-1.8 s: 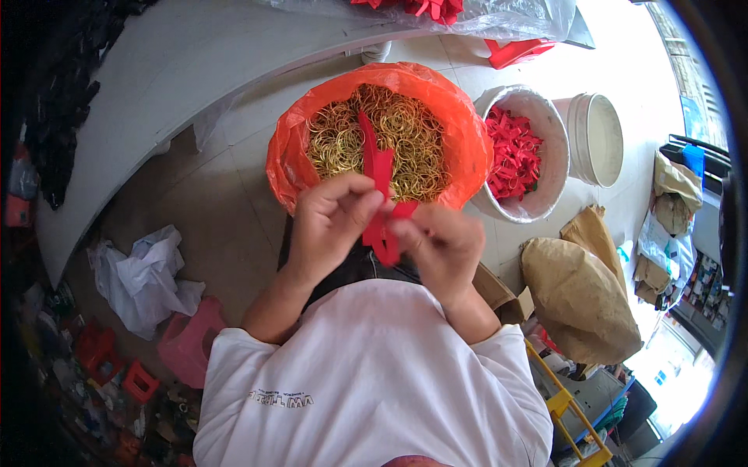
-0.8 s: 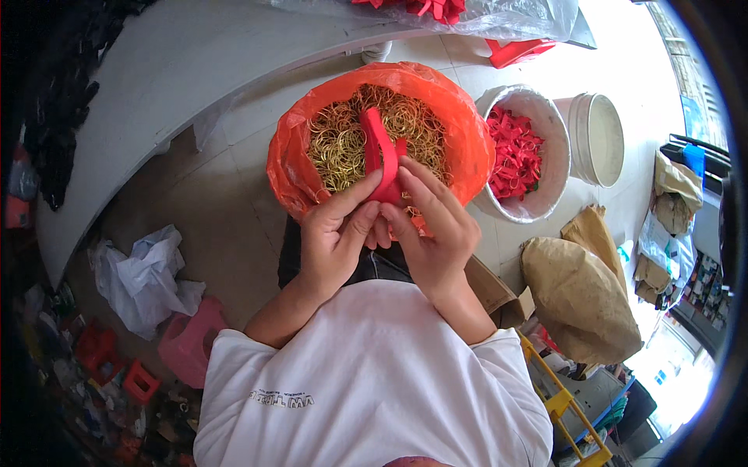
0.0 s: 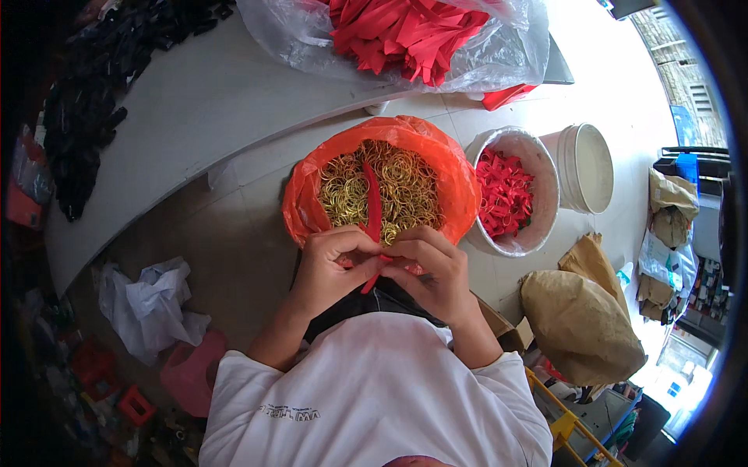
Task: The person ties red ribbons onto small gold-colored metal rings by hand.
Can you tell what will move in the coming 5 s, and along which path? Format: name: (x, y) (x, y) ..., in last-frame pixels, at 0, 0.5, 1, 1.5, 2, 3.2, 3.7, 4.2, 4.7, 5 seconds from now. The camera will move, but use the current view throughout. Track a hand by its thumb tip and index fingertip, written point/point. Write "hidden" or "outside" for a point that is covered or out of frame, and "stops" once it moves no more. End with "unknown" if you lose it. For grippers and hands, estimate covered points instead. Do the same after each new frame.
red ribbon: (379, 262) (378, 265) (396, 278) (371, 268) (383, 250) (382, 256) (382, 271) (400, 257) (405, 278) (407, 264)
small gold metal ring: hidden hidden hidden hidden (403, 231) (391, 259) (393, 267) (404, 272) (416, 277) (413, 257)
left hand: (382, 263)/(384, 251) (378, 263)/(383, 252) (398, 282)/(403, 268) (379, 269)/(376, 259) (394, 253)/(390, 244) (384, 255)/(381, 244) (390, 287)/(391, 263) (384, 261)/(384, 253) (385, 273)/(393, 261) (392, 273)/(397, 260)
right hand: (394, 264)/(391, 256) (402, 284)/(399, 268) (405, 256)/(403, 252) (402, 257)/(399, 249) (408, 231)/(415, 226) (408, 266)/(404, 251) (396, 278)/(404, 270) (418, 259)/(425, 254) (429, 249)/(410, 236) (411, 259)/(416, 254)

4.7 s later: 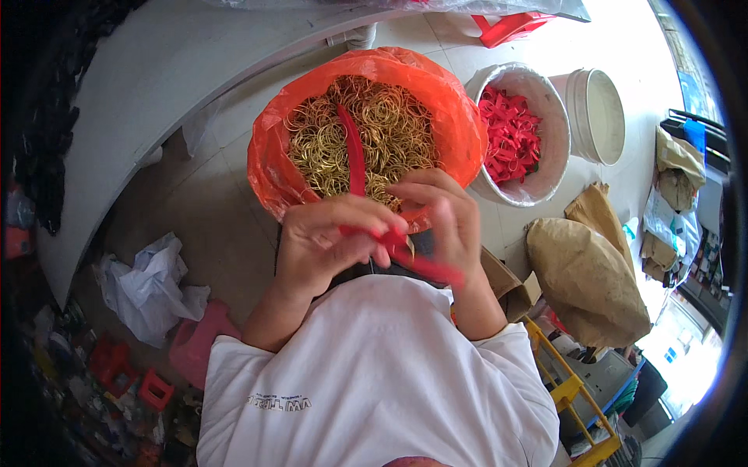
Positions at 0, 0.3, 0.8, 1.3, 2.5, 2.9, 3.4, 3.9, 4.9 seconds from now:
red ribbon: (395, 246) (399, 227) (392, 220) (394, 219) (389, 255) (390, 270) hidden hidden hidden
red ribbon: (355, 158) (355, 158) (355, 158) (355, 158) (355, 158) (355, 158) (355, 158) (353, 157) (411, 174)
red ribbon: hidden hidden hidden hidden hidden hidden hidden (358, 198) (343, 204)
small gold metal ring: (409, 245) (406, 217) hidden hidden hidden hidden hidden hidden hidden
left hand: (370, 242)/(380, 226) (379, 240)/(385, 224) (387, 225)/(389, 216) (382, 225)/(383, 218) (378, 252)/(370, 261) (383, 263)/(362, 270) (356, 170)/(344, 166) (356, 167)/(347, 166) (348, 148)/(341, 132)
right hand: (425, 208)/(401, 191) (403, 220)/(409, 212) (405, 218)/(414, 215) (403, 219)/(417, 215) (411, 246)/(414, 249) (404, 273)/(409, 266) (540, 164)/(544, 159) (374, 150)/(373, 147) (427, 191)/(418, 187)

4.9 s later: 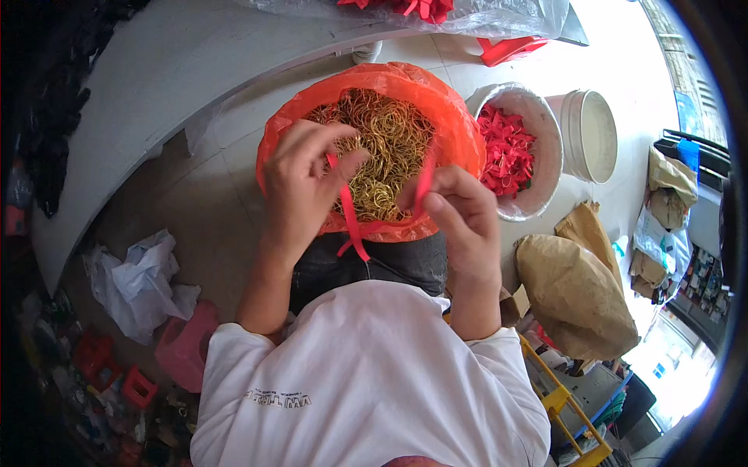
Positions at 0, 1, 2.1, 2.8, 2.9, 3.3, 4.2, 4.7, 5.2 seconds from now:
red ribbon: (424, 181) (386, 225) (393, 189) (381, 225) (389, 225) (381, 251) (371, 253) (363, 233) (352, 219)
red ribbon: (349, 208) (336, 169) stops
left hand: (357, 155)/(352, 139) (384, 212)/(387, 201) (381, 214)/(388, 178) (380, 228)/(385, 216) (384, 230)/(387, 219) (383, 247)/(388, 237) (378, 259)/(377, 241) (379, 237)/(371, 226) (363, 223)/(371, 209)
right hand: (432, 200)/(424, 196) (386, 206)/(398, 199) (396, 217)/(397, 193) (395, 232)/(396, 219) (399, 235)/(400, 222) (409, 253)/(401, 239) (399, 259)/(398, 246) (429, 184)/(432, 179) (419, 232)/(418, 220)

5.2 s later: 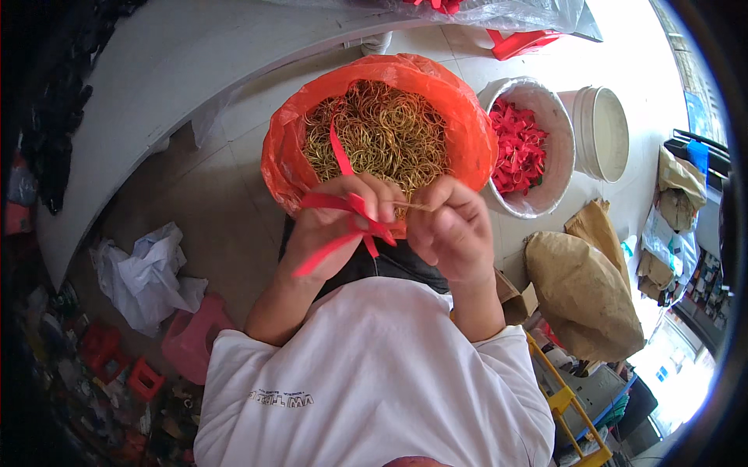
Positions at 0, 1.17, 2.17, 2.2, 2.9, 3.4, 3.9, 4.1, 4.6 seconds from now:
red ribbon: (356, 216) (380, 230) (390, 220) (389, 221) (398, 224) (396, 215) stops
small gold metal ring: (410, 205) (391, 233) (420, 203) (419, 202) hidden hidden hidden hidden hidden
left hand: (369, 219)/(377, 204) (383, 233)/(381, 215) (384, 229)/(379, 212) (390, 228)/(386, 209) (389, 226)/(388, 215) (382, 203)/(386, 182) (388, 232)/(392, 217) (390, 220)/(384, 209) (390, 222)/(386, 220)
right hand: (425, 228)/(425, 216) (404, 241)/(398, 229) (416, 222)/(422, 210) (415, 223)/(420, 210) (407, 220)/(421, 216) (412, 206)/(423, 207) (415, 212)/(417, 210) (417, 211)/(413, 211) (416, 202)/(427, 188)

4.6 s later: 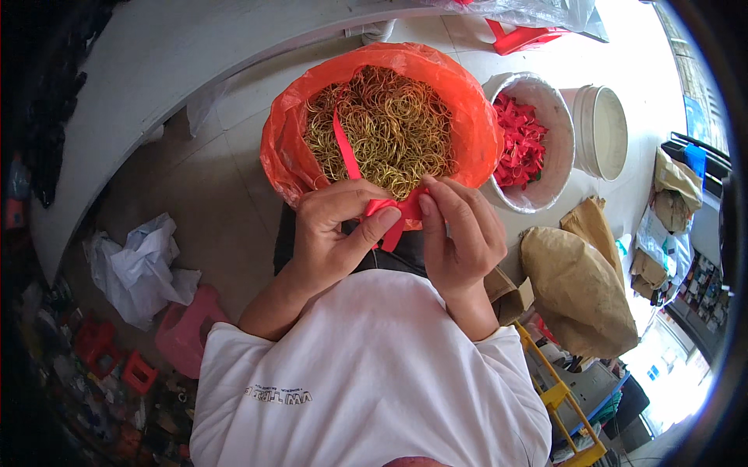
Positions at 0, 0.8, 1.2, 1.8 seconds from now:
red ribbon: (401, 210) (404, 232) (410, 236) (404, 221)
left hand: (395, 214)/(390, 211) (392, 231)/(379, 246) (398, 243)/(384, 247) (405, 231)/(407, 214)
right hand: (422, 194)/(435, 180) (429, 223)/(434, 222) (425, 231)/(431, 228) (420, 219)/(428, 213)

